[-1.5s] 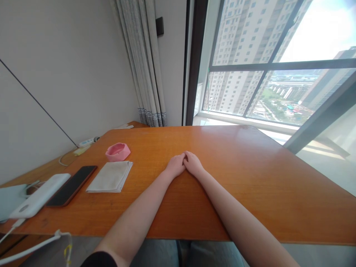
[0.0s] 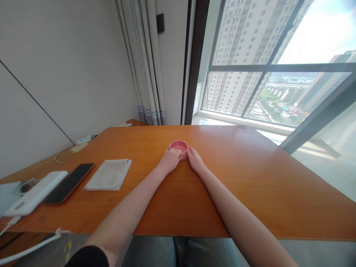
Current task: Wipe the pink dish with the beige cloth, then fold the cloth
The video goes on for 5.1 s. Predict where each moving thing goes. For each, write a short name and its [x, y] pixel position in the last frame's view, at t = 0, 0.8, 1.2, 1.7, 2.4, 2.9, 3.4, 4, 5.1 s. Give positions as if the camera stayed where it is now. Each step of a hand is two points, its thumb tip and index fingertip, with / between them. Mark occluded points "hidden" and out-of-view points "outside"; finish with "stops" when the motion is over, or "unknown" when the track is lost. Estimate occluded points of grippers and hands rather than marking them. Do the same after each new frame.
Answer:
beige cloth: [109, 174] [112, 175] [126, 162] [177, 146] [182, 150] stops
left hand: [182, 157]/[181, 158] [105, 172]/[100, 170] [127, 158]/[125, 156] [174, 140]/[175, 136] [171, 149]/[169, 148] [176, 148]/[177, 147] [176, 149]/[168, 146] [173, 150]/[163, 143] [172, 152]/[165, 145]
right hand: [187, 150]/[184, 146] [187, 151]/[184, 149] [184, 151]/[184, 142] [182, 146]/[172, 148] [185, 161]/[177, 150] [176, 159]/[174, 155] [180, 157]/[175, 156] stops

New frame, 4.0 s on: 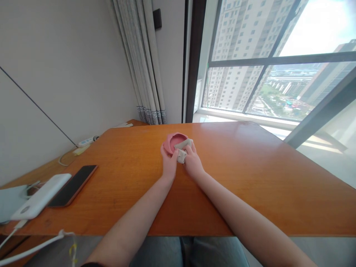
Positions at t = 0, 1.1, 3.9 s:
pink faceted dish: [176, 143] [175, 143] [179, 153]
beige cloth: [184, 149] [181, 149] [191, 142]
left hand: [175, 149]/[165, 143] [173, 151]/[166, 144] [170, 144]/[178, 143]
right hand: [181, 156]/[177, 156] [182, 155]/[178, 157] [187, 148]/[185, 142]

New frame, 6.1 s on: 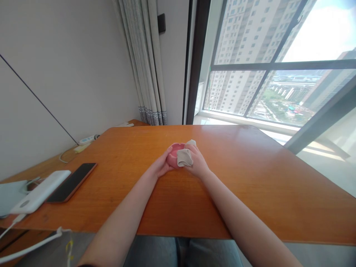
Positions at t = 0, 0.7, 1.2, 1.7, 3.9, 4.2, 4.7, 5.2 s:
pink faceted dish: [176, 156] [179, 151] [181, 155] [181, 151] [187, 155] [218, 147] [232, 151] [234, 153]
beige cloth: [186, 155] [195, 144] [191, 142] [196, 148] [185, 171] [185, 166] stops
left hand: [173, 148]/[181, 149] [174, 148]/[177, 145] [170, 145]/[180, 145] [177, 149]/[173, 144] [174, 148]/[181, 147] [185, 164]/[184, 156] [189, 176]/[191, 173] [191, 177]/[193, 174]
right hand: [180, 162]/[179, 156] [188, 146]/[184, 144] [189, 146]/[186, 142] [189, 147]/[189, 142] [193, 149]/[192, 151] [225, 144]/[224, 150] [241, 147]/[237, 152] [242, 142]/[241, 143]

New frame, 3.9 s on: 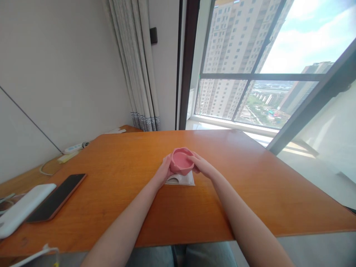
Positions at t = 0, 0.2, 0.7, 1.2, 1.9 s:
pink faceted dish: [182, 161] [210, 152] [223, 155] stops
left hand: [170, 154]/[176, 153] [180, 169]/[179, 161] [185, 181]/[186, 178] [186, 182]/[188, 179] [187, 175]/[186, 178]
right hand: [188, 155]/[186, 156] [216, 148]/[216, 154] [231, 150]/[228, 155] [232, 146]/[230, 147] [193, 164]/[191, 160]

